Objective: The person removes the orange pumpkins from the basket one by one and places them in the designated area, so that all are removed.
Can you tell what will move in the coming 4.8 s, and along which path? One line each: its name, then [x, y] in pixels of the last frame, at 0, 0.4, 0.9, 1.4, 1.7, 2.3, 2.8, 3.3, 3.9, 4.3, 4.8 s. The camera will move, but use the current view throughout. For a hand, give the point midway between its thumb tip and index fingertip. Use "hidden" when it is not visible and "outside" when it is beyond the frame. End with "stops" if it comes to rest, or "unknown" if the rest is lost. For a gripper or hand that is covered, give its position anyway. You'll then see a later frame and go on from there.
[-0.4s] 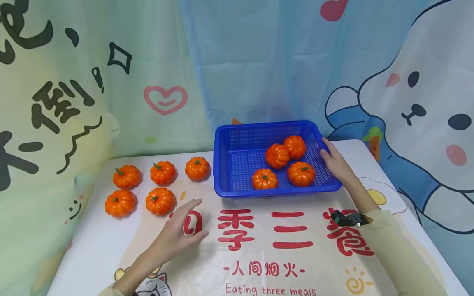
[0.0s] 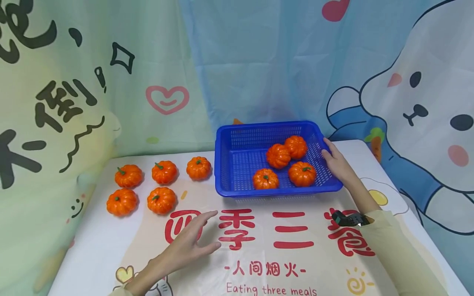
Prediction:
small orange pumpkin: [278, 156] [278, 156] [278, 156] [278, 156] [279, 157] [278, 153] [254, 168] [212, 207] [195, 209] [193, 208] [198, 194]
left hand: [226, 225] [228, 207] [264, 132] [283, 143] [286, 147] [286, 145] [256, 158] [216, 198] [201, 199] [198, 204] [205, 197]

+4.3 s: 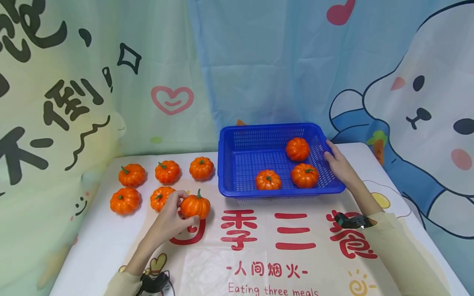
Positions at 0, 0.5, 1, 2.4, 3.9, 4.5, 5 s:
small orange pumpkin: [196, 207] [200, 193] stops
small orange pumpkin: [298, 149] [298, 149] [298, 149] [298, 149] [298, 149] [298, 150] [288, 125]
left hand: [201, 204] [207, 197] [207, 201] [236, 214] [304, 146] [303, 147] [289, 124]

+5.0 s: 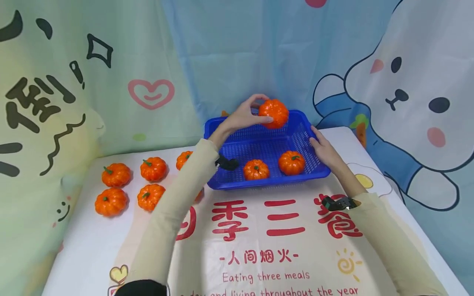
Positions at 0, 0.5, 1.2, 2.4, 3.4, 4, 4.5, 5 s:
small orange pumpkin: [273, 114] [207, 189] [134, 196] [79, 206] [62, 203] [56, 212] [80, 222] [89, 233]
left hand: [274, 113] [206, 185] [138, 197] [84, 204] [70, 205] [56, 204] [79, 215] [103, 228]

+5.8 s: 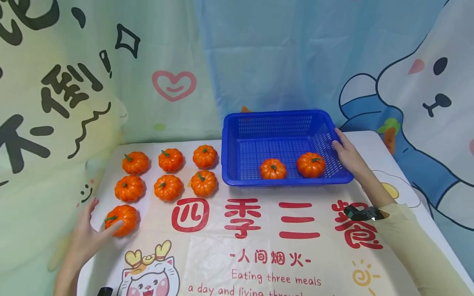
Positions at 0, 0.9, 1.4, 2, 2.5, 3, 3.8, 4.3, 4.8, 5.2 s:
small orange pumpkin: [273, 169] [273, 169] [273, 169] [275, 171] [269, 155] [221, 209] [164, 219] stops
left hand: [122, 206] [203, 204] [269, 160] [283, 171] [276, 159] [228, 210] [174, 216] [167, 215] [186, 219] [199, 216]

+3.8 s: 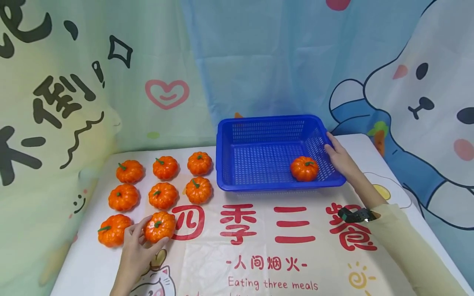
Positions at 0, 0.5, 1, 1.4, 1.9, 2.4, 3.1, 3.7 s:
left hand: [169, 223] [162, 222] [181, 226] [194, 223] [242, 167] [284, 123] [311, 170] unknown

